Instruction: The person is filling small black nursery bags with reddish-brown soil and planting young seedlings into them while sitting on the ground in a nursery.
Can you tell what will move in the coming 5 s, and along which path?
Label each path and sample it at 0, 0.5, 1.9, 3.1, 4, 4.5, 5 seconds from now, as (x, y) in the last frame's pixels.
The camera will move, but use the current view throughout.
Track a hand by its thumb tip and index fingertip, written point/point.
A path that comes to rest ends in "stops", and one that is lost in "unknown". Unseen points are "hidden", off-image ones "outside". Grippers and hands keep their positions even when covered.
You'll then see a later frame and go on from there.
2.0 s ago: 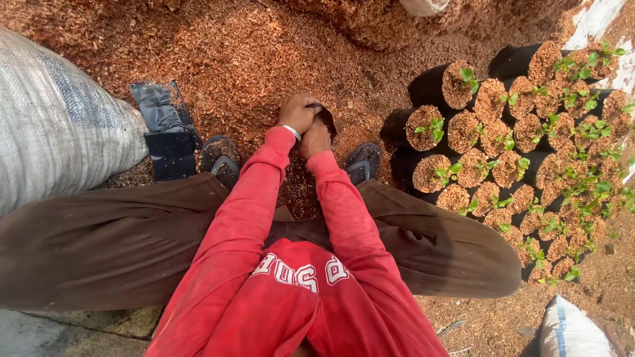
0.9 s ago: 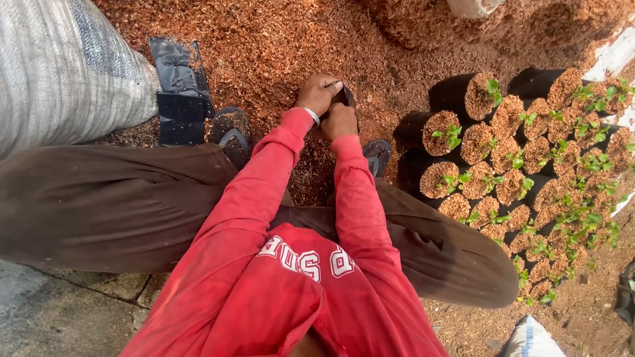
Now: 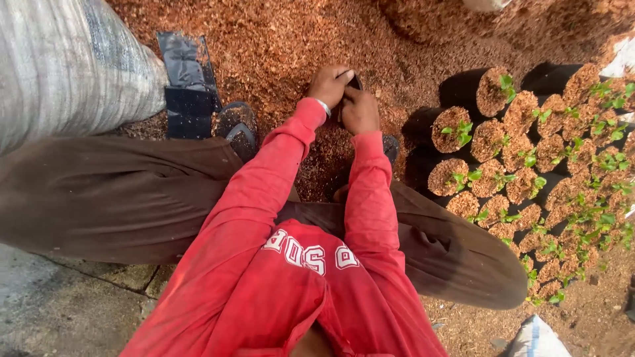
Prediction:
open black nursery bag: (348, 95) (338, 61) (314, 125) (315, 114) (320, 99) (308, 90) (305, 110)
left hand: (351, 73)/(349, 80) (320, 25)/(323, 19) (304, 100)/(309, 95) (303, 94)/(299, 79) (310, 100)/(304, 80) (317, 106)/(287, 75) (303, 108)/(276, 73)
right hand: (345, 108)/(340, 97) (358, 98)/(343, 89) (370, 79)/(358, 76) (388, 67)/(367, 51) (324, 111)/(317, 107) (318, 102)/(306, 91) (322, 94)/(316, 90)

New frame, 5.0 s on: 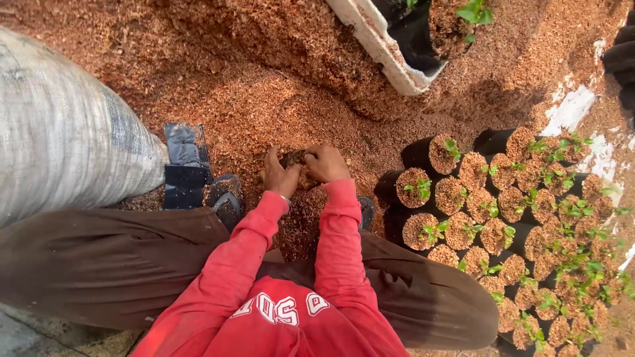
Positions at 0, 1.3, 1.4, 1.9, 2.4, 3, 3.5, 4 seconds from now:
open black nursery bag: (297, 167) (370, 197) stops
leafy seedling with root ball: hidden outside outside (353, 95) (372, 99) (388, 84) (391, 77) (386, 95)
small crinkled black seedling bag: hidden outside outside (330, 98) (346, 94) (360, 85) (360, 79) (353, 86)
left hand: (296, 169)/(274, 146) outside outside (319, 87)/(309, 66) (329, 95)/(326, 79) (337, 87)/(330, 83) (341, 82)/(327, 75) (337, 76)/(325, 69)
right hand: (310, 156)/(306, 155) (333, 119)/(335, 115) (345, 109)/(347, 100) (339, 103)/(336, 80) (359, 102)/(347, 74) (361, 89)/(367, 73) (364, 86)/(363, 68) (368, 92)/(363, 71)

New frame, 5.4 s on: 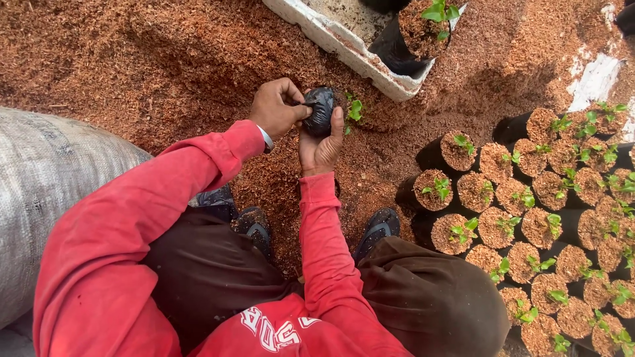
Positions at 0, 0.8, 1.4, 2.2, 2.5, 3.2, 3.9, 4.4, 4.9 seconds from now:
leafy seedling with root ball: (345, 109) (348, 112) (344, 122) (342, 124) (334, 123) (385, 176) (340, 149) (322, 130) (311, 144)
small crinkled black seedling bag: (319, 110) (319, 111) (320, 115) (317, 119) (307, 115) (299, 74) hidden hidden hidden
left hand: (309, 112)/(302, 104) (310, 122)/(311, 95) (295, 109)/(308, 104) (299, 122)/(305, 112) (295, 111)/(296, 98) (354, 150)/(369, 143) (319, 143)/(343, 129) (258, 151)/(249, 133) (293, 141)/(287, 129)
right hand: (340, 111)/(330, 94) (345, 110)/(336, 97) (345, 114)/(337, 101) (346, 117)/(330, 104) (347, 117)/(333, 105) (294, 120)/(274, 116) (302, 137)/(293, 121) (317, 137)/(338, 122) (300, 153)/(320, 128)

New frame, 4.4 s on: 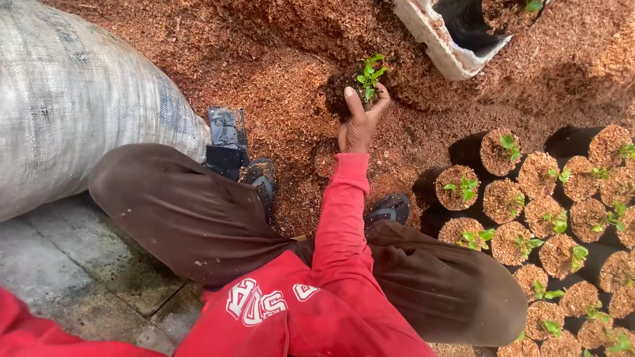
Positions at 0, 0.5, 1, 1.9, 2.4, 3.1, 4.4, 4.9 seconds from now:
leafy seedling with root ball: (357, 87) (340, 99) (328, 99) (335, 101) (332, 104) (330, 102) (337, 94) (335, 87)
left hand: (284, 86)/(282, 60) (324, 88)/(321, 71) (320, 99)/(326, 83) (334, 108)/(335, 88) (328, 110)/(333, 91) (325, 103)/(326, 88) (324, 100)/(319, 80) (319, 94)/(310, 84)
right hand: (350, 93)/(377, 84) (326, 104)/(356, 84) (311, 119)/(341, 86) (316, 122)/(333, 92) (316, 124)/(329, 96) (315, 119)/(324, 98) (316, 111)/(326, 86) (318, 103)/(331, 77)

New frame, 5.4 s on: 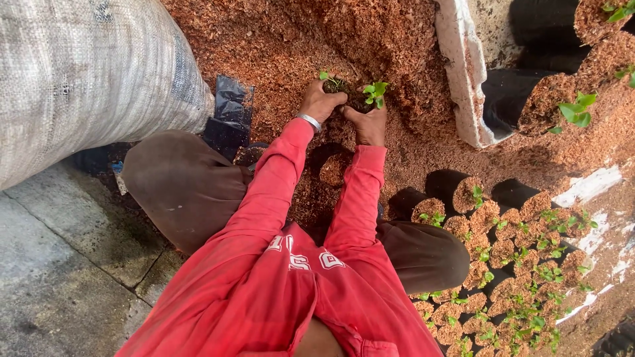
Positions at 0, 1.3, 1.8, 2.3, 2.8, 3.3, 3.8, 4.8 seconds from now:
leafy seedling with root ball: (369, 99) (379, 99) (380, 101) (385, 107) (389, 114) (380, 138) (377, 152) (355, 171)
tiny seedling with soil clump: (331, 84) (329, 79) (330, 82) (319, 78) (311, 62) (327, 69) (303, 61) (293, 79)
left hand: (344, 98)/(335, 77) (343, 90)/(323, 74) (343, 96)/(334, 73) (335, 93)/(310, 71) (316, 79)/(309, 57) (324, 96)/(315, 45) (304, 84)/(291, 47) (310, 135)/(317, 122)
right hand: (343, 109)/(361, 88) (357, 101)/(378, 84) (355, 102)/(377, 86) (361, 107)/(380, 92) (364, 118)/(386, 103) (354, 146)/(374, 127) (355, 160)/(375, 140) (334, 177)/(353, 157)

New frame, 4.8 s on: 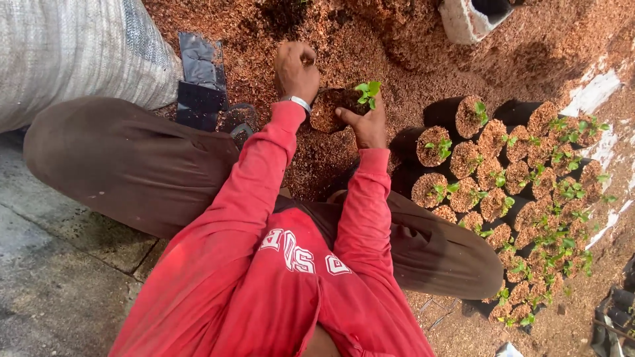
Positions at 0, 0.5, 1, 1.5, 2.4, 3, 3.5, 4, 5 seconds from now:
open black nursery bag: (328, 111) (323, 112) (325, 112) (324, 113) (323, 111) (315, 113) (322, 114) stops
leafy seedling with root ball: (360, 99) (322, 118) (323, 115) (318, 115) (319, 116) (321, 121) stops
left hand: (306, 73)/(311, 57) (315, 133)/(314, 103) (322, 133)/(318, 100) (326, 132)/(323, 105) (327, 131)/(325, 101) (324, 135)/(321, 105) (323, 137)/(319, 109) stops
right hand: (338, 109)/(356, 85) (319, 131)/(324, 105) (338, 127)/(333, 109) (382, 94)/(379, 84) (384, 61)/(377, 65) (374, 73)/(367, 68) (339, 93)/(334, 85) (352, 94)/(339, 102) (343, 94)/(329, 107)

